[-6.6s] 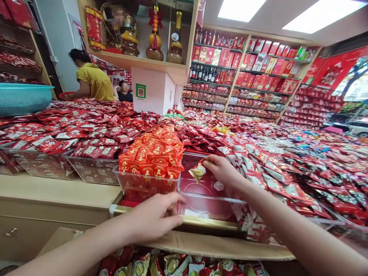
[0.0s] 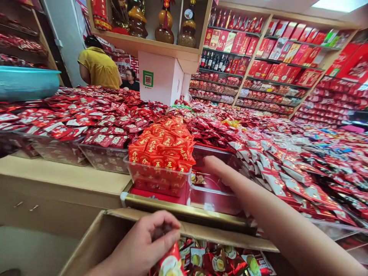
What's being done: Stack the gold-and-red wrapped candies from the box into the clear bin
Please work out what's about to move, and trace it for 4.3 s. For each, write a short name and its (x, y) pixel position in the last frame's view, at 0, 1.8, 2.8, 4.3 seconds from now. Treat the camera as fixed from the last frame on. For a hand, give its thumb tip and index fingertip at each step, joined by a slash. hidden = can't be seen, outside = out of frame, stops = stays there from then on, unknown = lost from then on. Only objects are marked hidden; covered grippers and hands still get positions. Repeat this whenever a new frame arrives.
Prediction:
gold-and-red wrapped candy: (171, 262) hidden (211, 179) (211, 179)
left hand: (181, 229)/(179, 231) (175, 216)/(178, 217) (182, 260)/(183, 259) (186, 268)/(199, 244)
right hand: (203, 167)/(205, 167) (205, 167)/(208, 167) (205, 262)/(198, 252) outside

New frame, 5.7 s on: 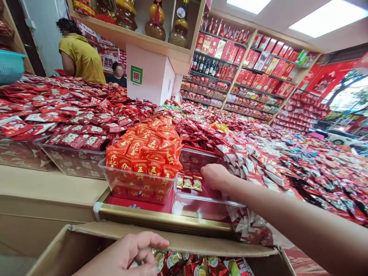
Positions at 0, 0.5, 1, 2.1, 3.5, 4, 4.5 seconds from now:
gold-and-red wrapped candy: hidden hidden (165, 269) (179, 275) hidden hidden hidden
right hand: (208, 177)/(206, 178) (210, 195)/(206, 193) (203, 180)/(203, 181) outside/(190, 253) (207, 181)/(205, 181) (209, 194)/(208, 192) (201, 275)/(205, 275)

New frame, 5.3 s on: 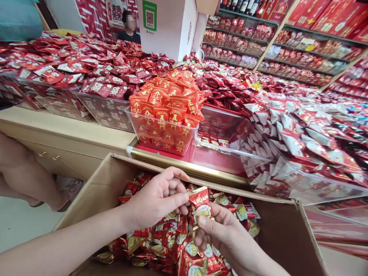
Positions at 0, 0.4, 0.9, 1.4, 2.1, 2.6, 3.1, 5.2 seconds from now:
gold-and-red wrapped candy: (200, 206) (200, 212) (201, 209) (195, 209) (193, 207) (193, 219) (196, 208) (196, 151)
left hand: (191, 195)/(189, 183) (188, 195)/(190, 187) (195, 204)/(202, 186) (191, 200)/(200, 187) (189, 199)/(200, 184) (196, 225)/(195, 205) (191, 195)/(187, 211) (166, 235)/(169, 231)
right hand: (199, 220)/(197, 221) (197, 227)/(194, 230) (219, 215)/(209, 217) (212, 235)/(201, 226) (211, 240)/(199, 228) (201, 234)/(198, 221) (205, 214)/(205, 220) (192, 128)/(196, 136)

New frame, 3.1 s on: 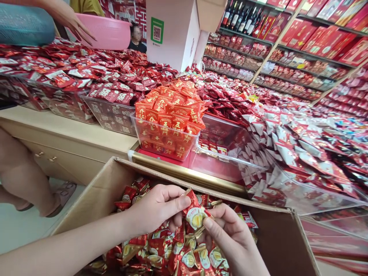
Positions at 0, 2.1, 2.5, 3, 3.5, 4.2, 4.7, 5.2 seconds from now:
gold-and-red wrapped candy: (195, 214) (196, 157) stops
gold-and-red wrapped candy: hidden hidden hidden (181, 209) (188, 213) (228, 167) (209, 164) (207, 162)
left hand: (193, 200)/(188, 216) (165, 242)/(167, 238) (168, 234)/(180, 221) (187, 220)/(186, 210) (191, 199)/(193, 198) (189, 194)/(189, 199) (175, 227)/(179, 228) (165, 240)/(168, 237)
right hand: (206, 219)/(205, 225) (194, 135)/(197, 143) (211, 138)/(211, 140) (210, 212)/(206, 209) (194, 222)/(195, 211) (244, 164)/(241, 158) (212, 157)/(208, 156) (210, 164)/(209, 161)

